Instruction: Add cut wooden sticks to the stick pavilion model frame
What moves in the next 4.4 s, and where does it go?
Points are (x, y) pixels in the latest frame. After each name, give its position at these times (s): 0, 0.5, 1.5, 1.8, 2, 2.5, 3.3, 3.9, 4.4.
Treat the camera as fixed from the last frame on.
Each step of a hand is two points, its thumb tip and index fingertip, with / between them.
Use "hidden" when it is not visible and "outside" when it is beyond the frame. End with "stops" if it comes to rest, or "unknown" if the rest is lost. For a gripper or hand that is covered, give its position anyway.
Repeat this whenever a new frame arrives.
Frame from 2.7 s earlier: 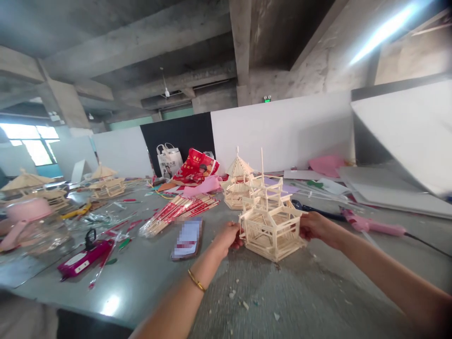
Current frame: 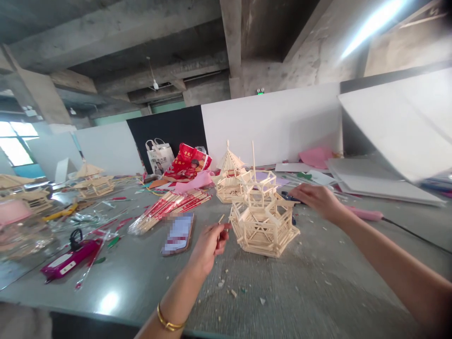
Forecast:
short cut wooden stick: (229, 222) (215, 237) (176, 281) (179, 294) (196, 297) (214, 282) (254, 254) (323, 208) (318, 215)
left hand: (227, 224)/(231, 227) (209, 248)/(215, 246) (178, 284)/(185, 283) (182, 294)/(187, 304) (194, 298)/(196, 308) (218, 264)/(222, 266) (257, 242)/(258, 254) (242, 241)/(239, 236) (243, 248)/(243, 231)
right hand: (293, 193)/(292, 197) (298, 217)/(292, 215) unknown

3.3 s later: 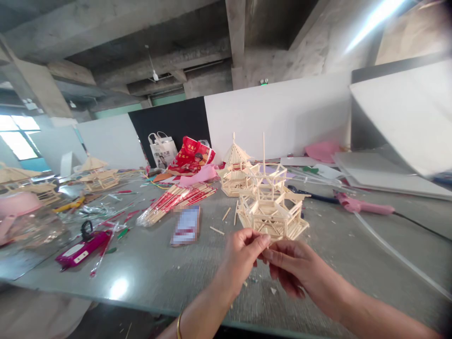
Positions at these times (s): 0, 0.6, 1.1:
short cut wooden stick: (266, 246) (335, 201) (334, 208)
left hand: (270, 234)/(269, 246) (252, 234)/(248, 228) (257, 240)/(256, 224)
right hand: (264, 245)/(262, 264) (330, 206)/(326, 213) (327, 228)/(333, 240)

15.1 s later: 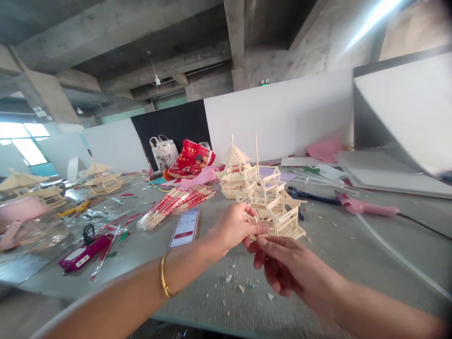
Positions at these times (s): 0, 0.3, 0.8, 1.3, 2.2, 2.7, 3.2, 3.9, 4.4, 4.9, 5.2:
unfinished wooden stick pavilion frame: (272, 209) (272, 209) (272, 209) (272, 209) (266, 216) (264, 217) stops
short cut wooden stick: (256, 229) (254, 220) (253, 219) (244, 238) (224, 220) (219, 208) (243, 244) (264, 225) stops
left hand: (271, 225)/(258, 216) (245, 214)/(243, 219) (226, 222)/(225, 229) (249, 237)/(252, 253) (231, 221)/(235, 228) (229, 213)/(231, 216) (251, 241)/(249, 240) (233, 244)/(235, 246) (261, 251)/(266, 247) (257, 248)/(260, 248) (257, 250)/(260, 250)
right hand: (258, 238)/(252, 253) (251, 227)/(247, 240) (251, 221)/(245, 231) (240, 245)/(240, 269) (310, 236)/(288, 226) (295, 251)/(286, 253) (296, 275)/(294, 292) (264, 230)/(261, 243) (264, 230)/(265, 248) (263, 229)/(266, 247) (262, 230)/(261, 245)

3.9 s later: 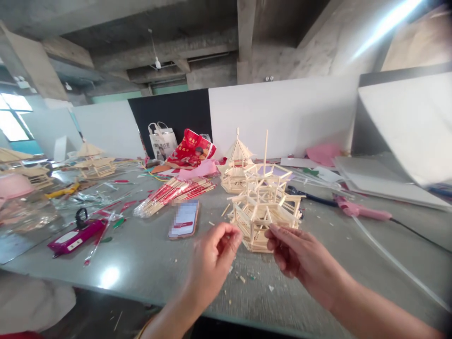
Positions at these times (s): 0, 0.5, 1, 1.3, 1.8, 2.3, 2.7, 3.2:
short cut wooden stick: (270, 219) (269, 222) (268, 220) (267, 221) (267, 228) (265, 228) (267, 231) (272, 230)
left hand: (240, 236)/(241, 238) (267, 245)/(271, 241) (262, 242)/(264, 241) (262, 243)/(264, 244) (257, 239)/(263, 241) (268, 235)/(272, 246) (270, 229)/(272, 243) (274, 224)/(275, 233)
right hand: (271, 225)/(266, 237) (271, 224)/(270, 242) (269, 224)/(270, 241) (268, 225)/(265, 238) (267, 243)/(267, 261) (265, 249)/(264, 270) (286, 242)/(290, 258) (302, 240)/(296, 239)

